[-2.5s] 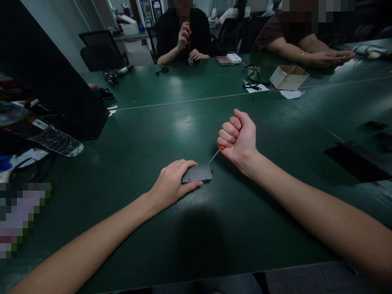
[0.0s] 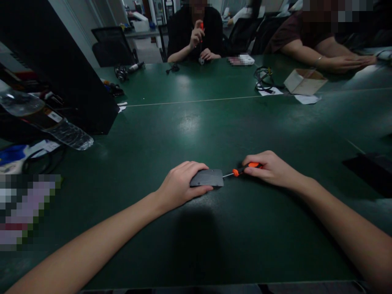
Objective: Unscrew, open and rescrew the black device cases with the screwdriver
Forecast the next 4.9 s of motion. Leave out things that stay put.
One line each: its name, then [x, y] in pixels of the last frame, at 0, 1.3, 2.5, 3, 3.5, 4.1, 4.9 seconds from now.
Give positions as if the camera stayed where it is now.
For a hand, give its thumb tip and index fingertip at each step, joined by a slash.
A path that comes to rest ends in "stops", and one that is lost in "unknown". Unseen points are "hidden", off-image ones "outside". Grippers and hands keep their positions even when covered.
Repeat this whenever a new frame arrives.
orange and black screwdriver: [239, 171] [225, 164] [218, 168] stops
black case with green circuit board: [206, 182] [202, 181] [202, 181] [200, 181] [201, 181] [198, 185] [322, 135]
flat black case lid: [206, 177] [194, 161] [181, 149] [187, 149] stops
left hand: [212, 189]/[209, 170] [201, 168]/[199, 159] [178, 141]/[190, 150] [186, 148]/[194, 151] [191, 153]/[196, 151] [191, 152]/[196, 154] [187, 149]/[195, 152]
right hand: [240, 169]/[242, 173] [228, 169]/[222, 164] [225, 173]/[217, 165] [204, 194]/[197, 162] [210, 191]/[210, 152] [208, 194]/[207, 159] [323, 131]/[333, 126]

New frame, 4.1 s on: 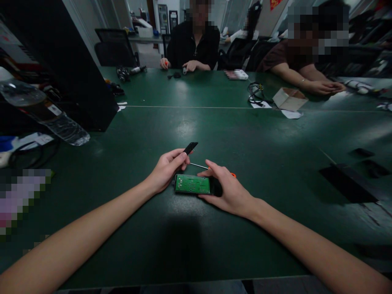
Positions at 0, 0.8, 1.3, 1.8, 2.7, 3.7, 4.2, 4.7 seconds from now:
black case with green circuit board: [193, 185] [303, 146] stops
flat black case lid: [187, 152] [187, 153] [195, 175] [225, 149] [302, 143] [308, 145] [303, 144] [303, 144]
left hand: [189, 153]/[193, 156] [185, 150]/[192, 154] [194, 177]/[201, 159] [196, 173]/[200, 154] [200, 179]/[204, 176] [198, 181]/[204, 180] stops
right hand: [202, 194]/[203, 160] [304, 143]/[312, 139] [211, 181]/[202, 164] [240, 158]/[231, 145] [308, 145]/[313, 143] [303, 140]/[308, 144] [294, 130]/[287, 129] [296, 125]/[300, 133]

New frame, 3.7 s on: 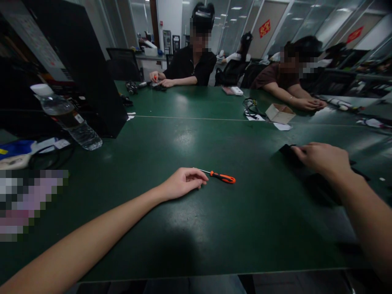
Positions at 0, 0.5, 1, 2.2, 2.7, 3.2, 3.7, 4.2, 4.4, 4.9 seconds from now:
orange and black screwdriver: [214, 174] [214, 174] [214, 174] [214, 174] [214, 174] [216, 175] [237, 156] [222, 154] [221, 153] [219, 156]
black case with green circuit board: [325, 189] [325, 189] [325, 189] hidden [242, 196] [197, 191] [201, 190] [203, 188] stops
flat black case lid: [328, 185] [328, 185] [328, 185] hidden [238, 193] [195, 186] [201, 186] [203, 183] stops
left hand: [203, 183]/[208, 183] [204, 184]/[209, 183] [204, 184]/[209, 182] [203, 179]/[207, 180] [200, 169]/[203, 170] [205, 186]/[209, 182] [208, 197]/[213, 183] [208, 192]/[208, 178] stops
right hand: [294, 149]/[300, 153] [287, 140]/[281, 139] [288, 136]/[292, 144] unknown

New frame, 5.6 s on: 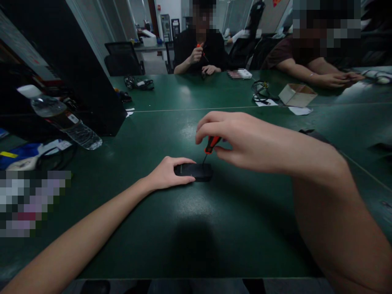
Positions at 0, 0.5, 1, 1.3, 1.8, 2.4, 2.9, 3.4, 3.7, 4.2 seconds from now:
orange and black screwdriver: [211, 145] [211, 143] [212, 143] [212, 142] [211, 142] [210, 144] [202, 150] stops
right hand: [211, 148]/[201, 148] [209, 145]/[197, 141] [211, 146]/[196, 141] [212, 144]/[195, 137] [210, 145]/[197, 134] [209, 143]/[195, 135] [202, 151]/[189, 147] stops

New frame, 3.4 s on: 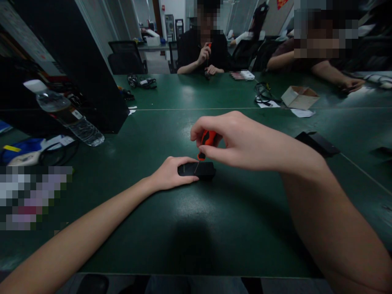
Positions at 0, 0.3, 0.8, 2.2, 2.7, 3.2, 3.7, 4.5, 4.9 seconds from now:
orange and black screwdriver: [204, 149] [205, 148] [204, 148] [205, 149] [203, 151] [204, 154] [205, 154] [245, 158] [247, 159]
right hand: [206, 148]/[193, 146] [206, 149]/[194, 146] [205, 147]/[193, 144] [204, 150]/[188, 148] [201, 151]/[191, 150] [206, 156]/[191, 156] [207, 159]/[191, 155] [248, 148]/[260, 161] [248, 147]/[262, 162]

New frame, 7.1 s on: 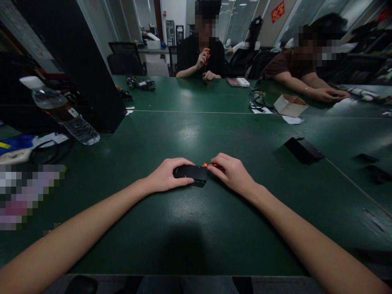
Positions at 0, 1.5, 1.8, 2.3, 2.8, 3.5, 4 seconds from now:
black case with green circuit board: [190, 177] [189, 175] [189, 175] [189, 175] [189, 175] [184, 179] [270, 184]
flat black case lid: [190, 172] [171, 145] [172, 146] [172, 148] [173, 148] [175, 149] [179, 149]
left hand: [194, 181]/[196, 168] [164, 137]/[181, 146] [166, 138]/[180, 142] [176, 148]/[179, 147] [177, 149]/[181, 147] [179, 151]/[182, 150] [181, 153]/[186, 155]
right hand: [208, 167]/[209, 169] [208, 167]/[205, 164] [206, 168]/[202, 164] [206, 166]/[203, 163] [208, 165]/[204, 161] [191, 192]/[180, 179] [282, 203]/[272, 182]

